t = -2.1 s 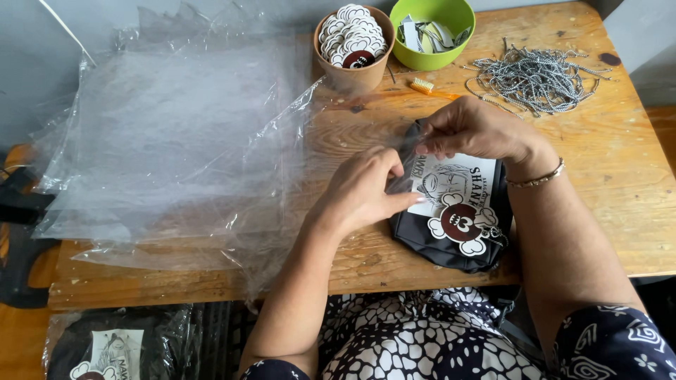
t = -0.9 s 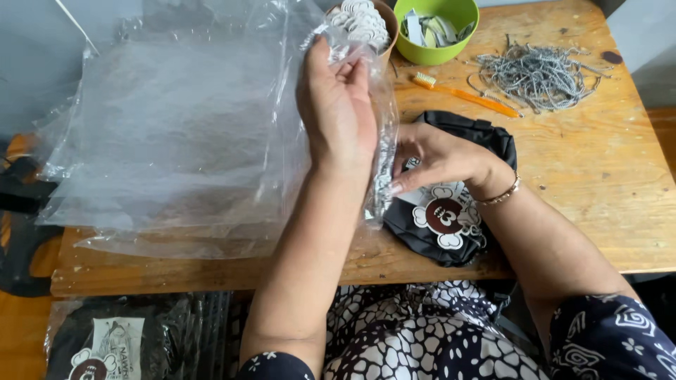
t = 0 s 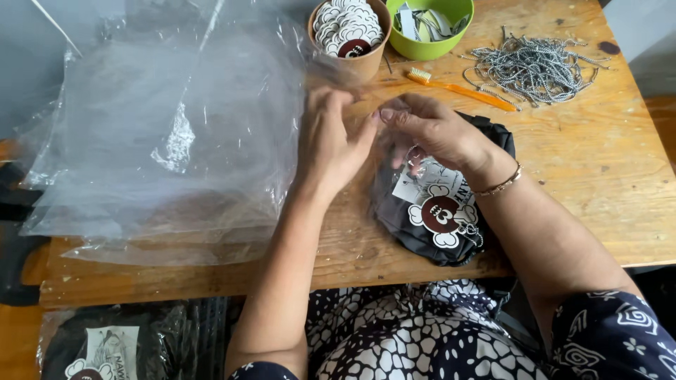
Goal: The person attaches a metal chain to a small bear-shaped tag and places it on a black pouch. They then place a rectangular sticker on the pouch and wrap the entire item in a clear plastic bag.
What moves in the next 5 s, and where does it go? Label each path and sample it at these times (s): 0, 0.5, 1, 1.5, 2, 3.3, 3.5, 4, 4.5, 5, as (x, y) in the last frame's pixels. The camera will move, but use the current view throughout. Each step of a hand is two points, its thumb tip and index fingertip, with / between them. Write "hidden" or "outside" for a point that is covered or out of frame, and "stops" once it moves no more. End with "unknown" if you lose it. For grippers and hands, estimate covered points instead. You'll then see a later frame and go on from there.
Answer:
black pouch with white label and skull tag: (444, 188) (444, 188) (444, 188) (444, 188) (444, 188) (443, 181) (445, 181) (471, 162) (463, 189) (445, 205)
clear plastic bag: (280, 127) (292, 144) (293, 146) (290, 145) (289, 146) (277, 147) (277, 149) (274, 149) (284, 149) (284, 147)
left hand: (375, 112)/(347, 96) (407, 162)/(380, 124) (371, 135)/(365, 143) (418, 177)/(380, 127) (401, 168)/(376, 129) (329, 142)/(345, 140) (338, 141)/(352, 135) (350, 152)/(364, 136) (364, 162)/(380, 150) (363, 151)/(373, 132)
right hand: (382, 117)/(380, 116) (404, 124)/(385, 78) (404, 138)/(398, 76) (395, 130)/(391, 97) (397, 131)/(389, 103) (454, 150)/(454, 109) (467, 136)/(458, 112) (487, 101)/(467, 83) (456, 125)/(435, 112) (419, 146)/(403, 135)

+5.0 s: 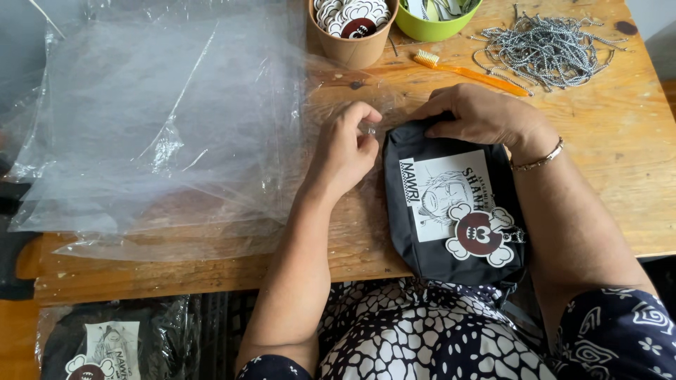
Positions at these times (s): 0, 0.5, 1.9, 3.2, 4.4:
black pouch with white label and skull tag: (452, 196) (442, 183) (414, 165) (412, 156) (393, 140)
clear plastic bag: (285, 137) (286, 142) (288, 118) (293, 112) (300, 105)
left hand: (368, 141)/(378, 121) (392, 154)/(394, 121) (401, 173)/(378, 165) (376, 174)/(370, 179) (356, 180)/(360, 173)
right hand: (426, 136)/(409, 123) (434, 118)/(419, 86) (423, 106)/(434, 95) (432, 98)/(447, 91) (428, 84)/(450, 80)

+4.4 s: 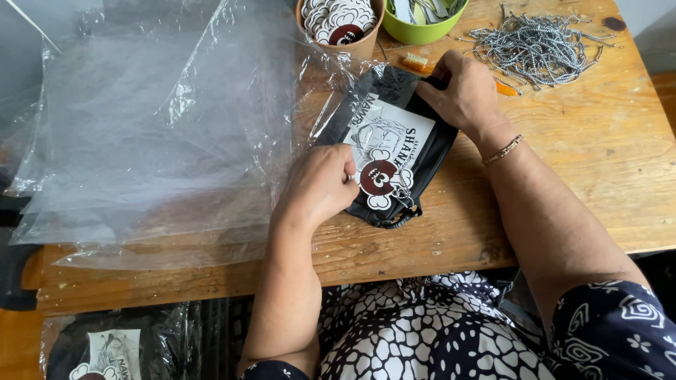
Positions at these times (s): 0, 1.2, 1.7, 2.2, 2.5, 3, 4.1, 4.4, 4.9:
black pouch with white label and skull tag: (384, 142) (383, 135) (382, 137) (388, 133) (384, 133) (380, 133) (361, 141) (356, 142) (355, 142)
left hand: (348, 183)/(352, 176) (355, 205)/(361, 204) (345, 215)/(351, 208) (347, 217)/(347, 194) (356, 218)/(353, 208) (387, 220)/(360, 209) (419, 150)/(402, 116) (400, 138)/(397, 126) (398, 137)/(394, 127)
right hand: (418, 86)/(440, 81) (424, 64)/(442, 69) (442, 113)/(441, 86) (448, 90)/(446, 76) (440, 88)/(442, 78) (433, 87)/(440, 77) (430, 70)/(421, 82) (433, 91)/(417, 92) (427, 104)/(423, 106)

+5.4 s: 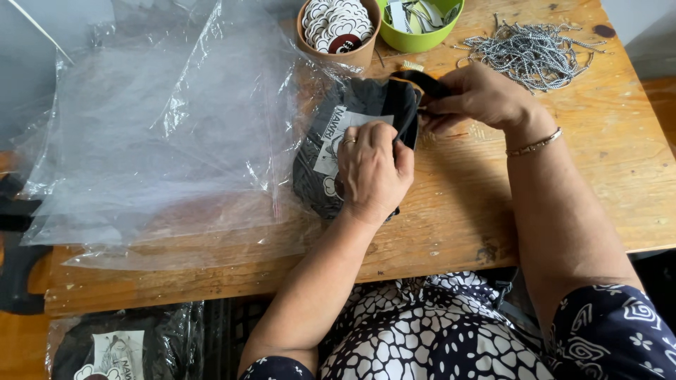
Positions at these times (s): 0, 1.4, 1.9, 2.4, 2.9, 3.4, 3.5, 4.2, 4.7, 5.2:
black pouch with white label and skull tag: (354, 147) (347, 147) (343, 148) (357, 154) (352, 164) (352, 171) (351, 173) (342, 181) (340, 177) (356, 150)
clear plastic bag: (285, 121) (271, 130) (260, 131) (244, 149) (253, 155) (252, 161) (252, 161) (267, 159) (272, 154) (291, 130)
left hand: (398, 145)/(392, 141) (371, 132)/(354, 110) (364, 124)/(358, 115) (353, 91)/(354, 75) (359, 78)/(352, 93) (356, 95)/(347, 93) (357, 98)/(346, 93) (375, 97)/(375, 89) (394, 106)/(391, 102) (405, 149)/(370, 123)
right hand: (427, 108)/(418, 108) (381, 125)/(383, 131) (381, 129)/(379, 129) (396, 130)/(386, 125) (388, 139)/(379, 134) (381, 145)/(384, 134) (379, 144)/(381, 125) (374, 142)/(376, 125) (391, 122)/(393, 104) (399, 107)/(415, 94)

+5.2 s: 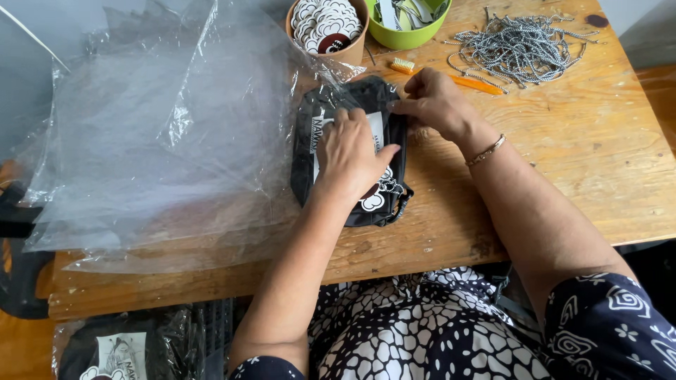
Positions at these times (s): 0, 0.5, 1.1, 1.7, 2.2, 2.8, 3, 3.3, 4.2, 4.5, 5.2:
black pouch with white label and skull tag: (350, 150) (350, 150) (358, 133) (339, 132) (332, 135) (350, 142) (350, 147) (346, 167) (337, 150) (344, 140) (305, 139)
clear plastic bag: (283, 132) (281, 131) (289, 121) (286, 125) (292, 134) (310, 150) (310, 152) (318, 171) (332, 152) (331, 144) (326, 142)
left hand: (396, 147)/(361, 123) (374, 147)/(361, 146) (356, 186)/(350, 195) (373, 188)/(369, 193) (398, 191)/(394, 192) (382, 94)/(371, 103) (384, 69)/(369, 61) (386, 72)/(375, 81) (426, 70)/(404, 45) (400, 128)/(352, 98) (412, 145)/(364, 109)
right hand: (390, 106)/(406, 92) (379, 137)/(386, 131) (389, 121)/(390, 116) (372, 119)/(375, 117) (364, 122)/(368, 118) (384, 120)/(383, 120) (386, 124)/(384, 123) (384, 132)/(378, 136) (393, 152)/(392, 161) (393, 139)/(384, 140) (382, 150)/(362, 142)

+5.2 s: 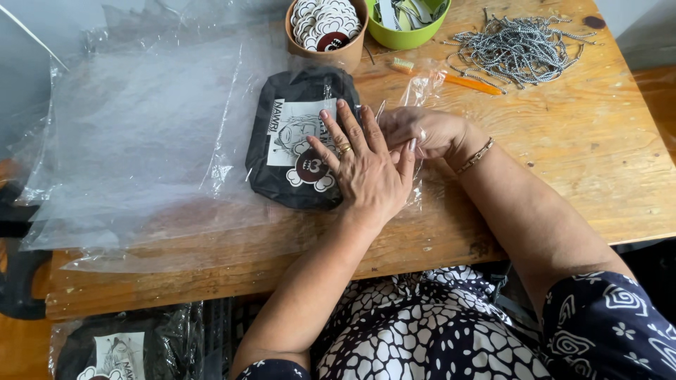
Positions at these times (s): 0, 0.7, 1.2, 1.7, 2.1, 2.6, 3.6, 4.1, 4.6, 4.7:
black pouch with white label and skull tag: (304, 137) (294, 137) (288, 133) (282, 128) (301, 135) (304, 135) (306, 135) (314, 138) (382, 160) (375, 169)
clear plastic bag: (325, 139) (323, 142) (324, 139) (319, 136) (341, 143) (350, 145) (341, 146) (357, 137) (380, 132) (368, 135)
left hand: (411, 143)/(364, 106) (418, 146)/(363, 115) (407, 142)/(353, 109) (413, 141)/(357, 106) (411, 152)/(382, 110) (422, 168)/(392, 132) (420, 163)/(408, 139) (352, 102)/(351, 43) (339, 91)/(313, 79) (333, 110)/(302, 100)
right hand: (381, 148)/(361, 140) (366, 151)/(350, 145) (373, 165)/(351, 160) (376, 157)/(355, 154) (423, 144)/(398, 136) (451, 69)/(447, 51) (371, 87)/(369, 84) (352, 77)/(347, 77) unknown

